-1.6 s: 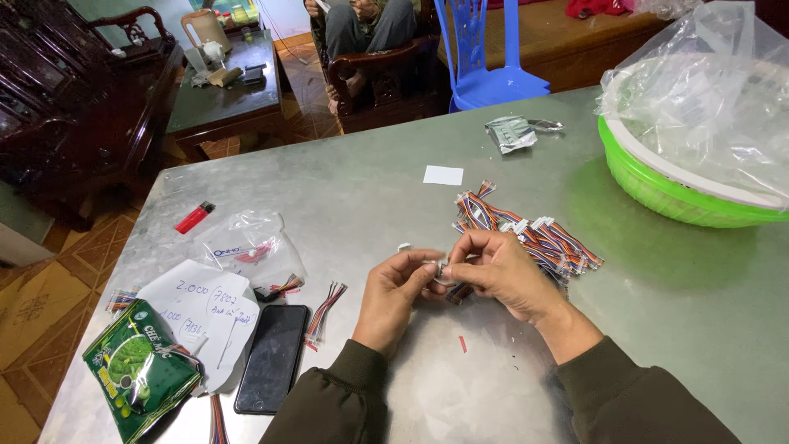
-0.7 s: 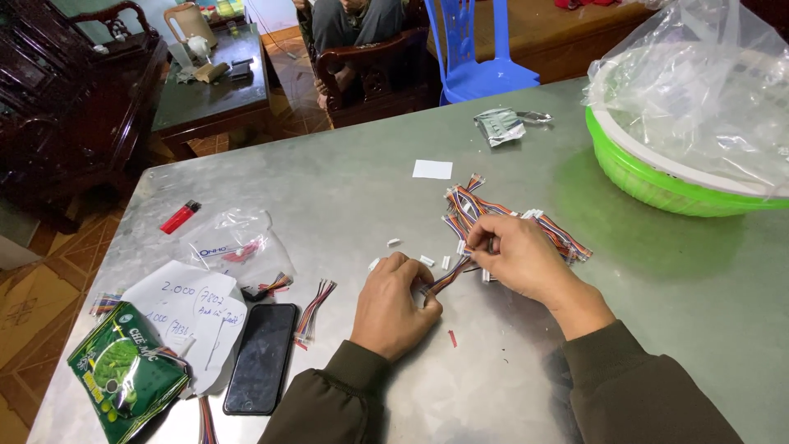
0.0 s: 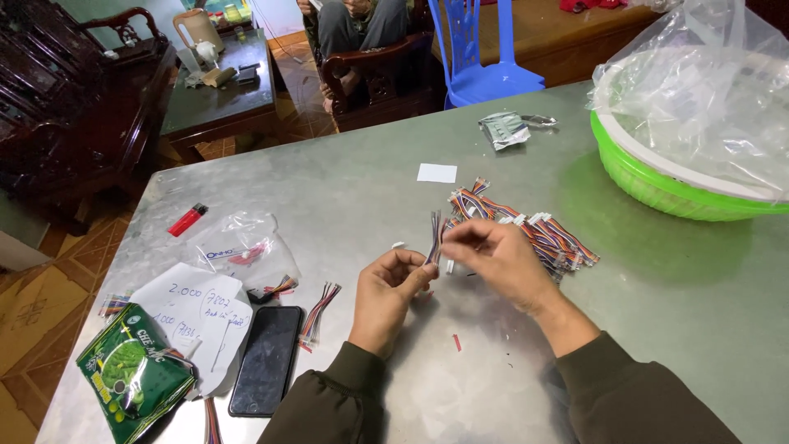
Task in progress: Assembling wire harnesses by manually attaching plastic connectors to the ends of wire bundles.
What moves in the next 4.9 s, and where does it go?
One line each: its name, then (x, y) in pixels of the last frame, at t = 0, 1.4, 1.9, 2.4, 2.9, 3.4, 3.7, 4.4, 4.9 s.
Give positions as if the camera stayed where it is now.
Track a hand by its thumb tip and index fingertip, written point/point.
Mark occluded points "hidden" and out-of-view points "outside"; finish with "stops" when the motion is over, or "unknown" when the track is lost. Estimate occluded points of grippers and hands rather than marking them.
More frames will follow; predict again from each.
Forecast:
multicolored wire bundle: (435, 244) (471, 252) (459, 243) (454, 252) stops
left hand: (435, 268)/(429, 264) (396, 279)/(394, 273) (426, 263)/(425, 253) (417, 260)/(419, 246) (420, 262)/(423, 250) (420, 263)/(427, 253) (426, 261)/(429, 255) (428, 271)/(429, 249) (426, 272)/(430, 250)
right hand: (441, 248)/(443, 241) (451, 242)/(456, 235) (443, 257)/(447, 249) (439, 268)/(442, 260) (430, 273)/(437, 263) (432, 271)/(433, 268) (431, 271)/(434, 268) (433, 270)/(443, 261) (435, 274)/(445, 266)

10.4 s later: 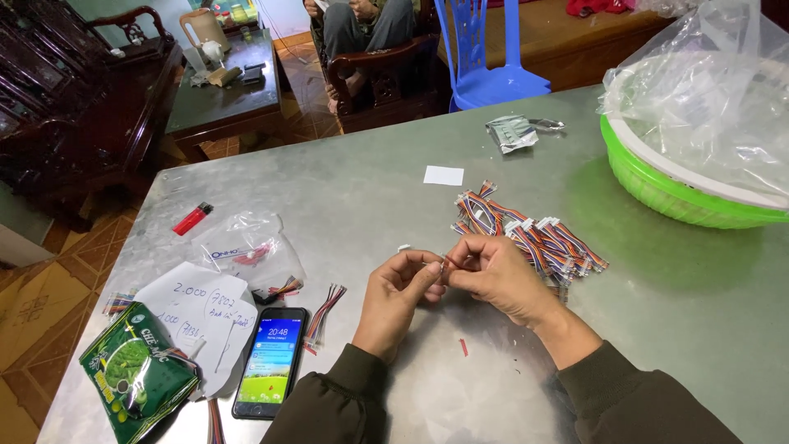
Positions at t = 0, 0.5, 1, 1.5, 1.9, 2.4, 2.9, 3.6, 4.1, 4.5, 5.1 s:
right hand: (440, 281)/(453, 273) (444, 272)/(457, 269) (444, 276)/(456, 272) (444, 266)/(451, 269) (440, 277)/(447, 271) (436, 280)/(445, 272) (438, 272)/(445, 267) (446, 254)/(449, 256) (444, 265)/(445, 266) (444, 258)/(445, 264) (445, 251)/(445, 258)

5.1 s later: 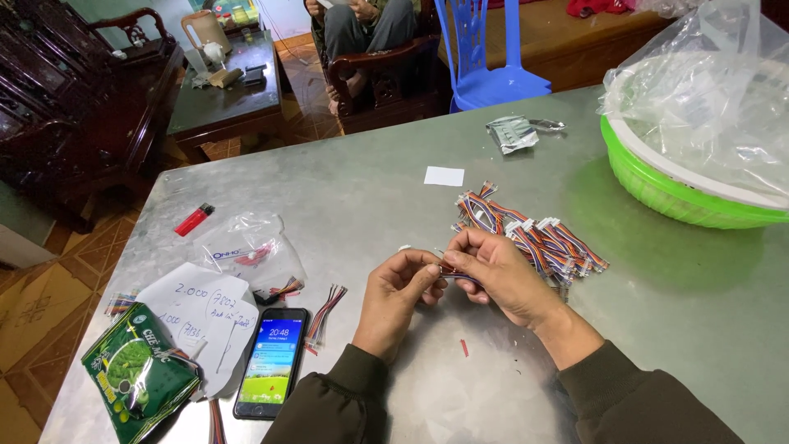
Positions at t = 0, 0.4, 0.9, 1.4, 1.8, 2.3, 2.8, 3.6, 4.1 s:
right hand: (445, 252)/(445, 258) (444, 250)/(445, 259) (439, 273)/(445, 266) (443, 265)/(450, 261) (443, 270)/(451, 265) (441, 276)/(444, 269) (442, 271)/(441, 267) (443, 263)/(444, 269) (443, 264)/(443, 267)

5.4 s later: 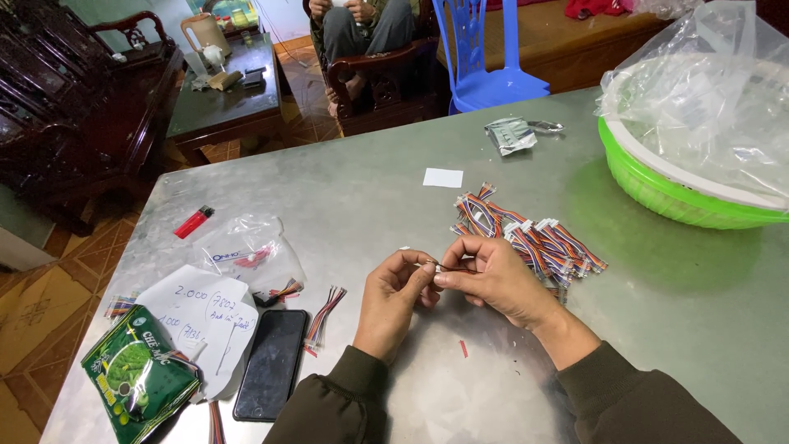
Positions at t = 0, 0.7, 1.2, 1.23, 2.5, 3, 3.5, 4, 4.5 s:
pile of wire harnesses: (529, 237) (529, 237) (529, 237) (529, 237) (529, 237) (501, 241) (488, 247) (481, 248) (446, 248)
left hand: (432, 266)/(435, 264) (432, 270)/(438, 254) (432, 274)/(438, 260) (432, 274)/(438, 260) (433, 272)/(439, 249) (458, 309)/(454, 272) (407, 271)/(403, 262) (397, 269)/(399, 254) (397, 284)/(398, 270)
right hand: (436, 280)/(442, 273) (441, 271)/(455, 265) (438, 276)/(450, 269) (438, 276)/(450, 269) (447, 267)/(451, 259) (513, 231)/(530, 210) (517, 225)/(545, 205) (499, 241)/(511, 232) (492, 303)/(496, 287)

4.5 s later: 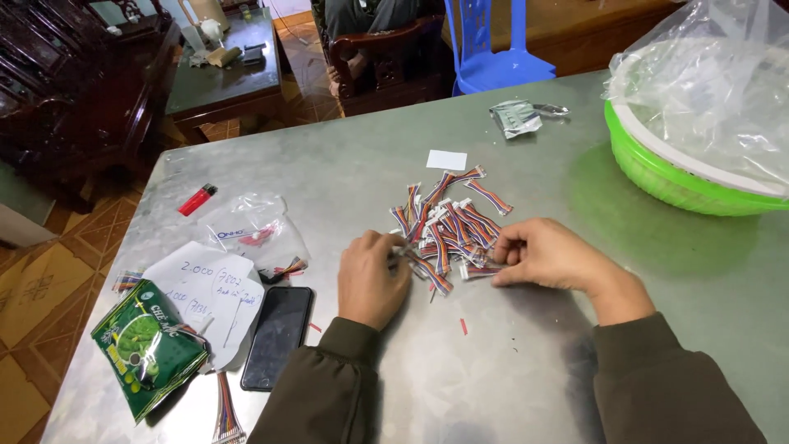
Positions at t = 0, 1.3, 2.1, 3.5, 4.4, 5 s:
pile of wire harnesses: (451, 229) (433, 244) (433, 246) (439, 247) (428, 252) (425, 245)
left hand: (402, 263)/(403, 250) (408, 248)/(415, 230) (440, 275)/(421, 239) (403, 245)/(411, 227) (422, 248)/(416, 237) (409, 227)/(395, 233)
right hand: (495, 284)/(499, 268) (447, 234)/(436, 214) (409, 204)/(401, 193) (464, 229)/(444, 211) (422, 320)/(427, 226) (437, 244)/(435, 245)

